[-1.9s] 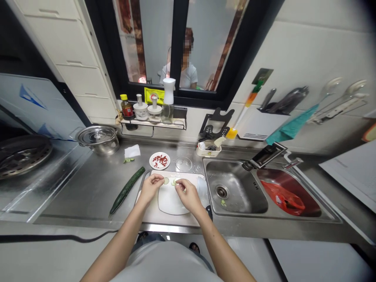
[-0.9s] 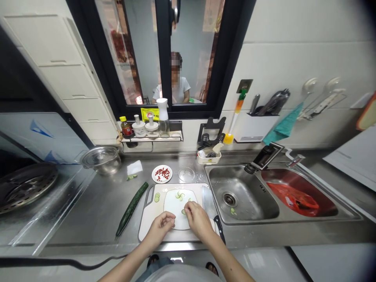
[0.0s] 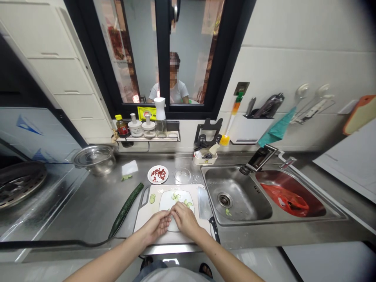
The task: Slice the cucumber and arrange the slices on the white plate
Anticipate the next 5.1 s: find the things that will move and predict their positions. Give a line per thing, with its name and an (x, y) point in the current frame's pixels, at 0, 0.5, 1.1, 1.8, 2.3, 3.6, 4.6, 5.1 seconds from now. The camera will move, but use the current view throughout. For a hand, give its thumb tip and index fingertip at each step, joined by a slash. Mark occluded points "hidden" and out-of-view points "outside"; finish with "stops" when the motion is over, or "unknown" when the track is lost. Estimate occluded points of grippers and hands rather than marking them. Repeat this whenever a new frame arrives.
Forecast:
thin cucumber slice: (170, 211) (170, 210) (173, 206) (174, 207) (174, 215) (175, 219) (173, 220) hidden
left hand: (169, 211)/(169, 214) (173, 211)/(170, 212) (175, 208)/(172, 204) (175, 206)/(172, 201) (171, 215)/(174, 210) (173, 216)/(175, 217) stops
right hand: (173, 211)/(171, 215) (173, 212)/(172, 215) (177, 208)/(176, 211) (178, 206)/(177, 210) (177, 216)/(177, 222) (177, 221)/(175, 222) (177, 223)/(176, 224) (177, 222)/(174, 220)

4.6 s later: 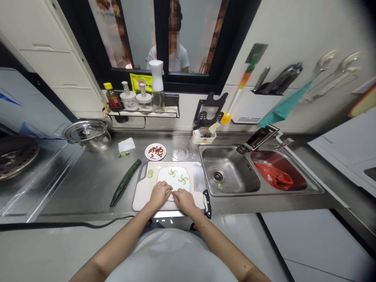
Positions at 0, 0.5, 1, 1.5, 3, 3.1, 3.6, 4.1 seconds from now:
thin cucumber slice: (150, 175) (150, 175) (150, 175) (150, 175) (150, 174) (151, 173) (161, 169) (167, 166)
left hand: (171, 190)/(172, 189) (170, 190)/(172, 190) (170, 190)/(171, 190) (170, 190)/(171, 191) (151, 175)/(149, 175) (151, 175)/(150, 175) (160, 167)/(159, 166) (166, 166)/(163, 163)
right hand: (175, 194)/(174, 195) (175, 193)/(172, 192) (175, 193)/(172, 191) (174, 193)/(172, 191) (176, 193)/(173, 189) (176, 192)/(173, 189) (174, 177)/(171, 175) (172, 165)/(170, 163)

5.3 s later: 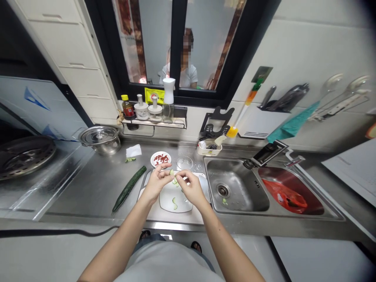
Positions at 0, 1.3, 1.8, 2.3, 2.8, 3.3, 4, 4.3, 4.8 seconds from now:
thin cucumber slice: (173, 175) (175, 188) (174, 200) stops
left hand: (175, 175)/(171, 165) (173, 190)/(172, 188) (170, 202)/(172, 201) (171, 203)/(172, 202) (174, 208)/(175, 205) (174, 208)/(175, 206) stops
right hand: (177, 176)/(176, 177) (179, 188)/(178, 190) (178, 199)/(176, 200) stops

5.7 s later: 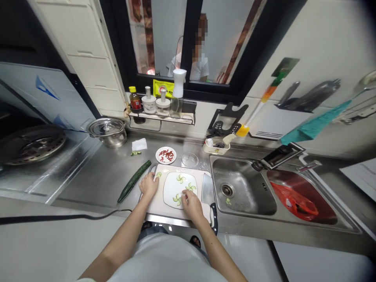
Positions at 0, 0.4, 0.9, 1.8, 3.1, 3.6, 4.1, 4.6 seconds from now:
thin cucumber slice: (159, 175) (158, 175) (163, 177) (174, 180) (173, 178) (172, 180) (170, 184) (170, 183)
right hand: (184, 195)/(182, 192) (185, 195)/(183, 193) (185, 195)/(183, 193) (177, 180)/(176, 182) (175, 180)/(174, 182) (174, 182)/(172, 183) stops

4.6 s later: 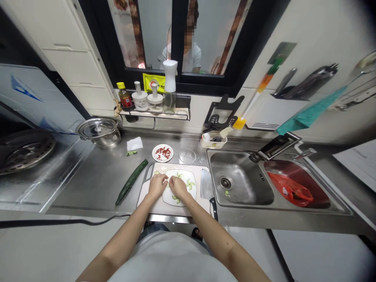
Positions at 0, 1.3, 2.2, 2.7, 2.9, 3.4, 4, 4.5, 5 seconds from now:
thin cucumber slice: (157, 172) (157, 172) (157, 172) (157, 173) (157, 173) (160, 170) (171, 169) (173, 169) (174, 170)
left hand: (166, 181)/(168, 178) (167, 180)/(168, 180) (156, 176)/(155, 172) (156, 174)/(155, 172) (156, 174)/(156, 171) (160, 169)/(158, 168) (170, 168)/(168, 165) (174, 170)/(172, 167) (173, 168)/(175, 167)
right hand: (171, 181)/(170, 183) (171, 184)/(169, 183) (179, 185)/(176, 184) (185, 186)/(182, 185) (185, 186)/(182, 186) (185, 186)/(181, 185) (181, 169)/(178, 167) (176, 169)/(175, 172) (178, 168)/(176, 170)

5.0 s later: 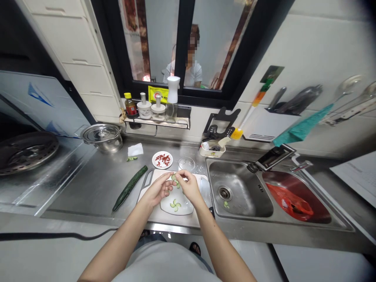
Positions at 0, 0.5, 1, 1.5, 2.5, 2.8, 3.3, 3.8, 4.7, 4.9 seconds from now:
thin cucumber slice: (173, 176) (173, 178) (172, 178) (171, 178) (166, 188) stops
left hand: (172, 174)/(174, 173) (173, 177)/(171, 168) (173, 177)/(170, 168) (169, 178)/(169, 175) (162, 189)/(163, 188) (162, 190)/(164, 189) (163, 190)/(165, 189) (166, 193)/(168, 191) stops
right hand: (177, 174)/(175, 176) (176, 177)/(175, 180) (176, 178)/(174, 181) (174, 179)/(173, 181) (170, 187)/(169, 186) stops

